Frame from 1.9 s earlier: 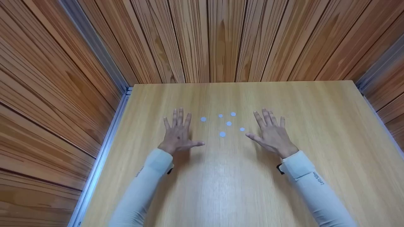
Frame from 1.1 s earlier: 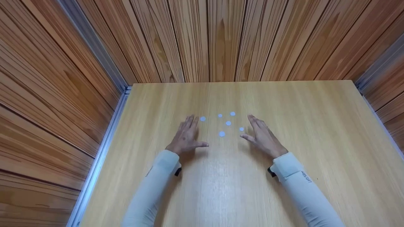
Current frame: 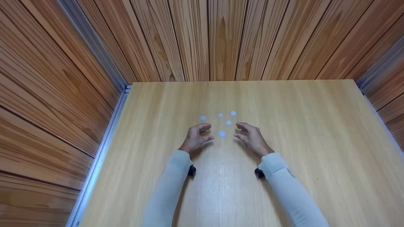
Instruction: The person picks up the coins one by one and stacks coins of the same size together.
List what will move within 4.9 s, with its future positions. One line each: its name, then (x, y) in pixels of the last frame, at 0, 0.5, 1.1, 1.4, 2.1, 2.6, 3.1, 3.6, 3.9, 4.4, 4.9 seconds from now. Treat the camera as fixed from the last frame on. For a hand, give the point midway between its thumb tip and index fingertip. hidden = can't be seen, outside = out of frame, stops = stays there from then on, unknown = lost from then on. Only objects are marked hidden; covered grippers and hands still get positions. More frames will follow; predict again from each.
large silver coin: (222, 134) (222, 134) (222, 134) (222, 134) (222, 134) (221, 137) (220, 141) (219, 145) (218, 147) (216, 149) (216, 151)
left hand: (215, 132) (219, 131) (223, 133) (223, 133) (224, 134) (223, 137) (222, 140) (220, 144) (219, 146) (218, 148) (218, 150)
right hand: (239, 130) (233, 131) (228, 132) (227, 132) (226, 134) (226, 137) (224, 141) (223, 145) (222, 147) (221, 149) (220, 150)

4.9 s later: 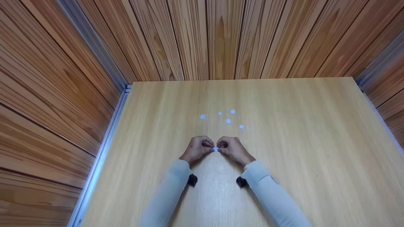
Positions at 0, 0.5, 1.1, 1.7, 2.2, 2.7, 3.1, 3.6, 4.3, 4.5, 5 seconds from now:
large silver coin: (216, 149) (215, 151) (211, 154) stops
left hand: (217, 148) (216, 150) (212, 153) (211, 152) (206, 141) (204, 130) (204, 121) stops
right hand: (220, 148) (219, 150) (215, 154) stops

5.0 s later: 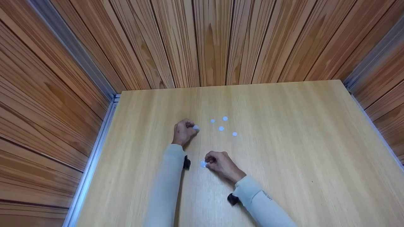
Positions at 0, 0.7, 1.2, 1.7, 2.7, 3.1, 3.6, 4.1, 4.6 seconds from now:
silver coin: (196, 127) (196, 128) (194, 128) (194, 130) (195, 137) (195, 141) (194, 145) (195, 151) (196, 158)
left hand: (199, 128) (198, 128) (197, 129) (196, 130) (197, 137) (197, 141) (197, 145) (198, 150) (199, 157)

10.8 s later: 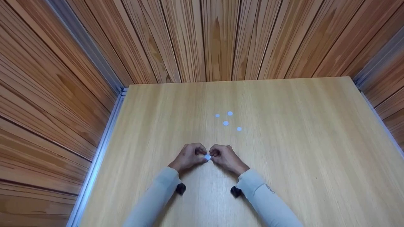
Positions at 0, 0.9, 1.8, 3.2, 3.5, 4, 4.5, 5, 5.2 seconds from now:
right hand: (213, 156) (213, 156) (214, 156) (222, 146) (224, 142) (227, 136) (229, 129) (231, 125) (230, 124)

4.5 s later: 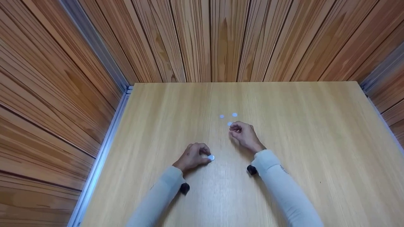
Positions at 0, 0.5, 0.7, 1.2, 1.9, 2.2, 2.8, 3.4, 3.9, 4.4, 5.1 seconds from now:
silver coin: (230, 124) (230, 124) (230, 124) (230, 124) (230, 124) (231, 124) (230, 124) (229, 126) (226, 130) (225, 134) (225, 138)
right hand: (233, 130) (235, 126) (235, 125) (233, 123) (233, 123) (233, 123) (233, 124) (232, 125) (229, 129) (227, 133) (228, 138)

